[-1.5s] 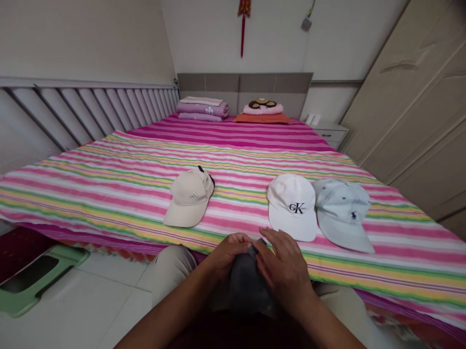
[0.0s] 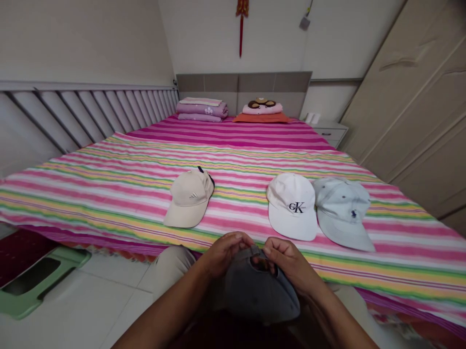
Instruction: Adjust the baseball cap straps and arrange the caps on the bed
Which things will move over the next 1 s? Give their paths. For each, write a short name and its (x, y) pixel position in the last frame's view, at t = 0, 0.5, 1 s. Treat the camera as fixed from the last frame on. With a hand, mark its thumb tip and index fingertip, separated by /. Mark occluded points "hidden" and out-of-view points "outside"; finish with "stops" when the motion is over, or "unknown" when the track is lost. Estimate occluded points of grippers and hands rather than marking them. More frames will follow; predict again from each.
left hand: (245, 240)/(252, 245) (254, 256)/(249, 249) (252, 259)/(246, 257)
right hand: (263, 246)/(270, 260) (257, 262)/(259, 253) (256, 260)/(252, 255)

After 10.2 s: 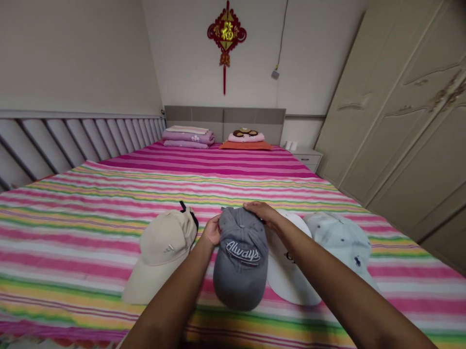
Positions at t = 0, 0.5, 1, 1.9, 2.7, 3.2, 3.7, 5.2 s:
beige baseball cap: (162, 252) (162, 252) (162, 252) (162, 252) (162, 252) (162, 252) (162, 252) (144, 258)
left hand: (226, 216)/(233, 215) (223, 214)/(224, 222) (242, 209)/(238, 215) (248, 205)/(248, 207) (238, 205)/(241, 202) (201, 295)/(202, 297) (226, 290)/(222, 295) (135, 297)/(131, 283)
right hand: (243, 203)/(245, 210) (246, 201)/(246, 206) (253, 302)/(255, 295) (254, 300)/(245, 295) (258, 301)/(252, 294) (294, 305)/(297, 313) (303, 298)/(310, 303) unknown

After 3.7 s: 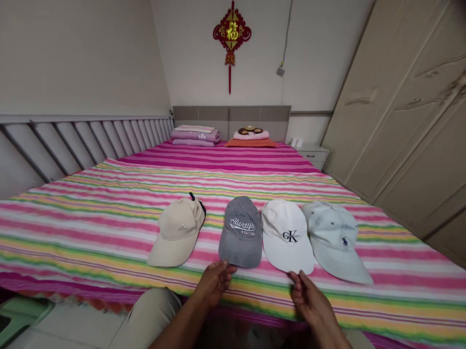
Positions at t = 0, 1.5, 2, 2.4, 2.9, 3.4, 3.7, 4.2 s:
beige baseball cap: (178, 231) (160, 233) (146, 237) (137, 221) (205, 259) (221, 310) (231, 313) (234, 337)
left hand: (229, 260)/(225, 264) (157, 262)/(153, 252) (150, 264)/(147, 263) (152, 260)/(147, 253) (205, 314)/(210, 296) (188, 285)/(191, 282) (197, 281)/(204, 265) (209, 284)/(211, 274)

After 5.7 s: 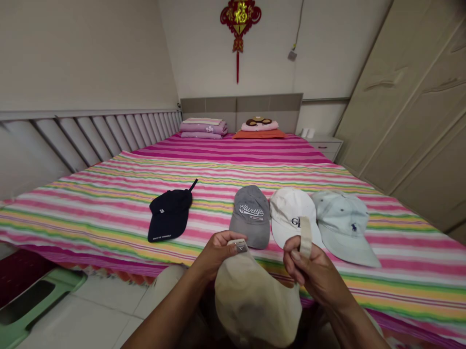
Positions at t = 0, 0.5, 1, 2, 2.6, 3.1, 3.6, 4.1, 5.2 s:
beige baseball cap: (255, 300) (258, 299) (256, 302) (246, 300) stops
left hand: (242, 246)/(244, 237) (253, 247)/(248, 241) (253, 256)/(248, 243) (239, 246)/(242, 240) (240, 246)/(242, 239) (243, 248)/(243, 239) (246, 251)/(245, 240) (247, 253)/(247, 242) (250, 257)/(248, 247)
right hand: (290, 250)/(283, 251) (252, 250)/(260, 254) (251, 254)/(258, 257) (267, 252)/(270, 261) (261, 255)/(264, 263) (257, 250)/(263, 259) stops

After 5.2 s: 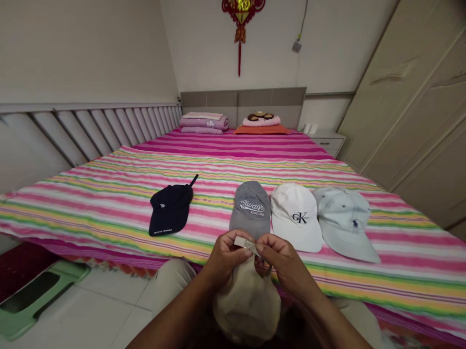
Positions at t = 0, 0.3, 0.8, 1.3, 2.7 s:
left hand: (251, 251)/(249, 241) (246, 250)/(244, 239) (247, 252)/(246, 241) (251, 255)/(250, 244) (240, 239)/(236, 245)
right hand: (256, 242)/(262, 252) (260, 242)/(262, 253) (258, 243)/(261, 251) (254, 246)/(261, 251) (282, 269)/(271, 268)

